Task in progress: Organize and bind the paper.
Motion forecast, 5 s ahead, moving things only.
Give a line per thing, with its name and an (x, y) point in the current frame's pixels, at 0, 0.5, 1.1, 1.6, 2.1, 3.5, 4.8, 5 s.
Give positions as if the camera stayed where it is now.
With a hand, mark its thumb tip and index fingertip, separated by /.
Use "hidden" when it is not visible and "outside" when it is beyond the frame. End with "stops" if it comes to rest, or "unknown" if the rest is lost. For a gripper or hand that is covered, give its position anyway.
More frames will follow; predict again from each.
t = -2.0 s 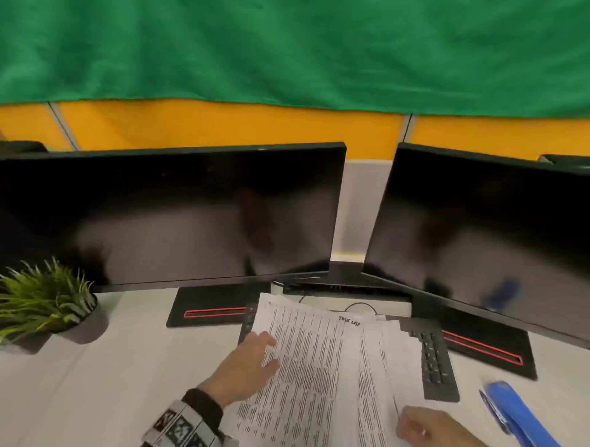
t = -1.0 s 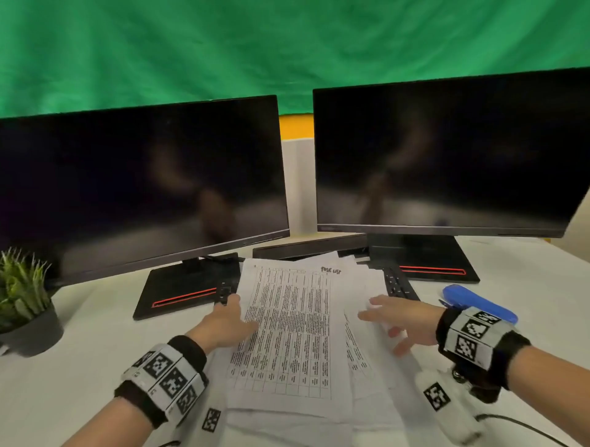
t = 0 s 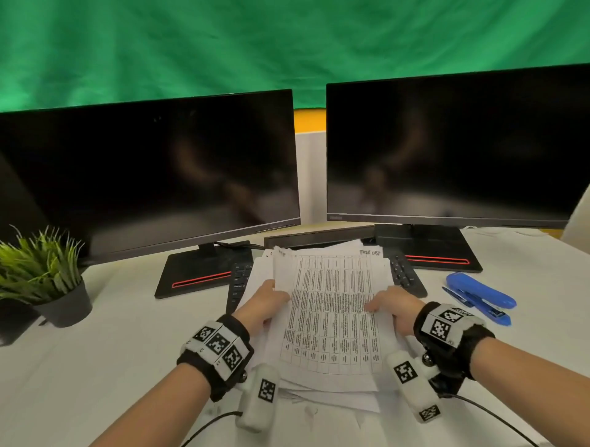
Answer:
stack of printed paper sheets: (327, 318) (337, 316) (339, 311) (331, 272) (324, 234) (300, 263) (335, 239) (326, 259)
left hand: (286, 295)/(287, 290) (263, 299)/(242, 286) (267, 290)/(266, 284) (286, 280)/(283, 272) (275, 226)/(269, 214) (254, 246)/(230, 236) (264, 204)/(242, 202) (266, 229)/(264, 224)
right hand: (366, 312)/(371, 307) (395, 300)/(401, 302) (394, 296)/(399, 293) (376, 269)/(366, 253) (367, 245)/(355, 229) (355, 222)/(355, 210) (394, 219)/(389, 204) (384, 251)/(379, 237)

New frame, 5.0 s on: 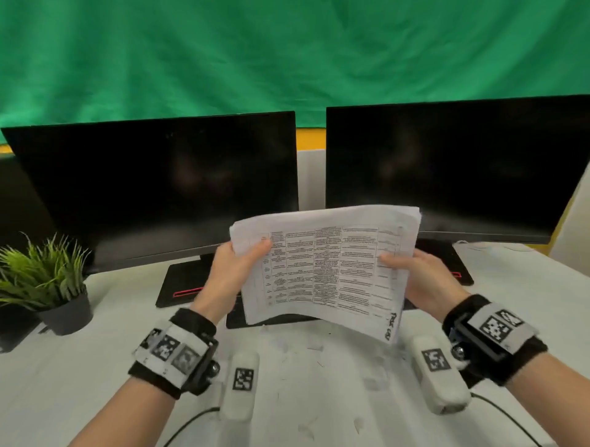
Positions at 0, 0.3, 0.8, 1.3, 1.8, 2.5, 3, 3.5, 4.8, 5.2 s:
stack of printed paper sheets: (326, 267) (322, 281) (322, 286) (324, 285) (318, 245) (319, 266) (321, 269) (320, 270) (342, 334) (338, 336)
left hand: (270, 238)/(268, 233) (267, 265)/(260, 252) (254, 235)/(255, 239) (311, 242)/(295, 241) (316, 216)/(318, 202) (284, 261)/(277, 246) (285, 229)/(269, 188) (263, 218)/(251, 195) (292, 266)/(296, 283) (283, 293)/(282, 297)
right hand: (381, 261)/(375, 248) (366, 279)/(369, 264) (366, 252)/(371, 228) (370, 250)/(364, 226) (381, 273)/(427, 234) (358, 228)/(362, 226) (361, 223)/(356, 190) (370, 213)/(387, 182) (365, 281)/(368, 281) (364, 288)/(371, 283)

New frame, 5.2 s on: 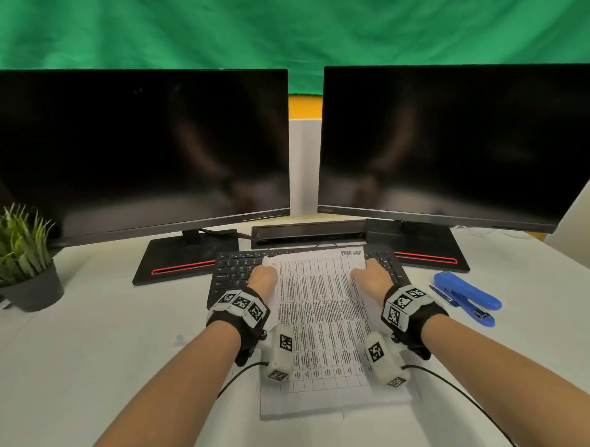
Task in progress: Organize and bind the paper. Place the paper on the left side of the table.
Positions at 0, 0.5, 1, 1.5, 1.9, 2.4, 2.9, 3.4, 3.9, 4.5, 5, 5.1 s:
stack of printed paper sheets: (324, 321) (328, 319) (326, 319) (331, 329) (329, 331) (327, 332) (327, 331) (326, 333) (325, 332) (326, 333) (319, 311) (319, 303)
blue stapler: (466, 295) (441, 285) (343, 221) (270, 234) (287, 230) (276, 230) (270, 235) (259, 233) (260, 227) (272, 220) (433, 290) (448, 296)
left hand: (269, 274)/(269, 278) (270, 272)/(270, 275) (265, 267)/(263, 270) (264, 265)/(268, 268) (265, 264)/(268, 258) (266, 262)/(268, 259) (270, 258)/(266, 257) (269, 263)/(265, 260) (283, 259)/(284, 262) (286, 268)/(280, 260) (270, 240)/(263, 233) (266, 235)/(261, 228)
right hand: (355, 273)/(362, 267) (454, 290)/(464, 284) (352, 217)/(354, 220) (272, 230)/(288, 230) (285, 225)/(305, 224) (275, 224)/(290, 222) (266, 229)/(281, 225) (249, 222)/(263, 239) (256, 221)/(267, 235) (265, 198)/(273, 218) (418, 279)/(440, 276) (434, 294)/(462, 281)

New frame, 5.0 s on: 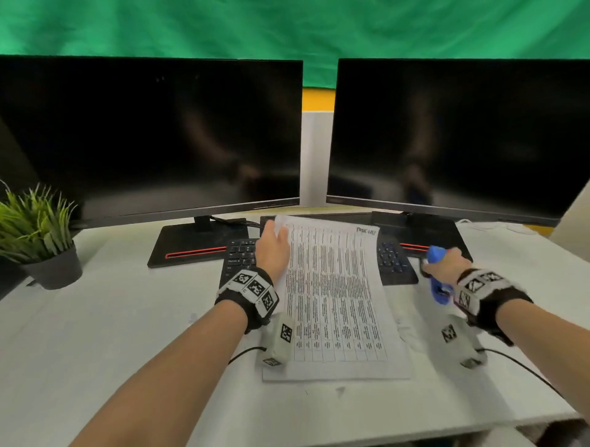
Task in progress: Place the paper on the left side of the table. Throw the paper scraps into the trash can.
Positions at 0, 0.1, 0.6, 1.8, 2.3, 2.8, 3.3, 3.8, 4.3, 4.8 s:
stack of printed paper sheets: (329, 293) (329, 286) (235, 225) (78, 343) stops
blue stapler: (439, 275) (452, 281) hidden (464, 295) stops
bunch of white paper scraps: (410, 339) (410, 339) (410, 339) (278, 308) (278, 338) (344, 330) (317, 329) (339, 335) (330, 336) (369, 336)
left hand: (282, 226)/(275, 220) (279, 221)/(273, 215) (171, 193)/(168, 200) (190, 324)/(191, 324) (260, 402)/(227, 351) (337, 357)/(310, 316) (224, 383)/(193, 342) (327, 366)/(294, 327) (283, 357)/(281, 353) (338, 355)/(329, 350)
right hand: (423, 267)/(445, 265) (438, 283)/(466, 271) (411, 257)/(427, 235) (259, 359)/(252, 338) (280, 346)/(282, 321) (359, 302)/(369, 280) (310, 317)/(324, 305) (355, 317)/(347, 313) (340, 326)/(314, 312) (429, 355)/(436, 343)

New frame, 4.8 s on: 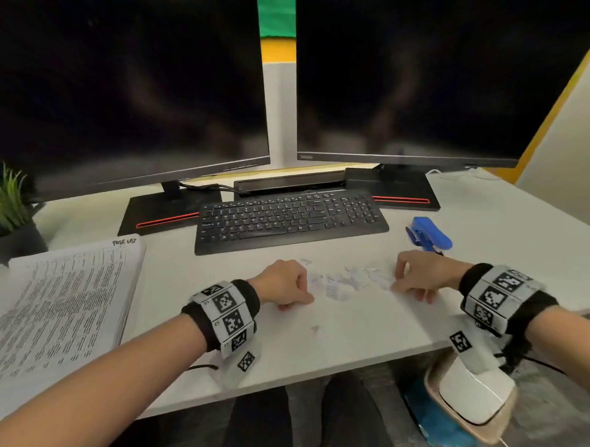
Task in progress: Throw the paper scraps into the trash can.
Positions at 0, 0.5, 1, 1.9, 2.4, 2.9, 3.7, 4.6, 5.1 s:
bunch of white paper scraps: (343, 283) (325, 278) (312, 279) (316, 279) (322, 266) (340, 255) (413, 246) outside (511, 368)
bunch of white paper scraps: hidden hidden hidden hidden hidden (311, 251) (367, 234) outside (508, 378)
left hand: (312, 299)/(303, 295) (325, 325)/(310, 314) (303, 312)/(288, 265) (306, 308)/(303, 256) (313, 279)/(317, 262) (312, 256)/(314, 251) (365, 236)/(370, 232) outside unknown
right hand: (395, 291)/(401, 280) (350, 264)/(349, 266) (321, 288)/(324, 250) (339, 304)/(332, 250) (327, 278)/(320, 269) (336, 254)/(335, 253) (408, 243)/(408, 235) outside (512, 370)/(510, 366)

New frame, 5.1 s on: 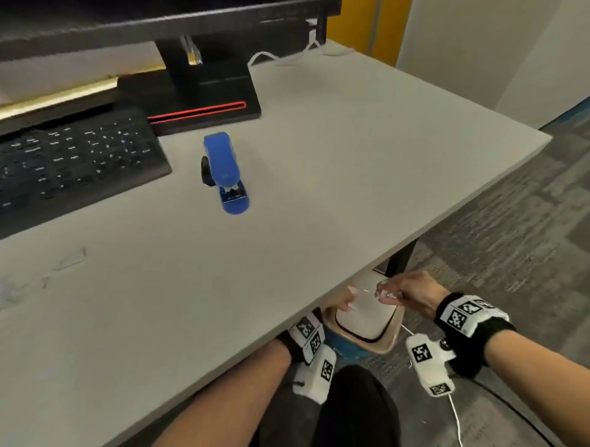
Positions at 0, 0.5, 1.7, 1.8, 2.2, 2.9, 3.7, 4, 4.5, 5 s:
bunch of white paper scraps: (384, 293) (364, 311) hidden hidden hidden hidden hidden hidden hidden hidden
bunch of white paper scraps: (373, 319) (355, 308) hidden hidden hidden hidden hidden hidden hidden hidden
small pinch of white paper scraps: (14, 290) (14, 290) (14, 290) (14, 290) (14, 290) (18, 294) (7, 277) (40, 268) (118, 200) (452, 348)
small pinch of white paper scraps: hidden hidden hidden hidden hidden hidden hidden outside outside (417, 417)
right hand: (385, 294)/(382, 291) (368, 314)/(363, 319) (417, 327)/(438, 338) (434, 353)/(472, 371) (60, 264)/(67, 262) (2, 276)/(13, 254) outside (7, 277)/(1, 289) (50, 204)/(52, 196) (450, 360)/(447, 362)

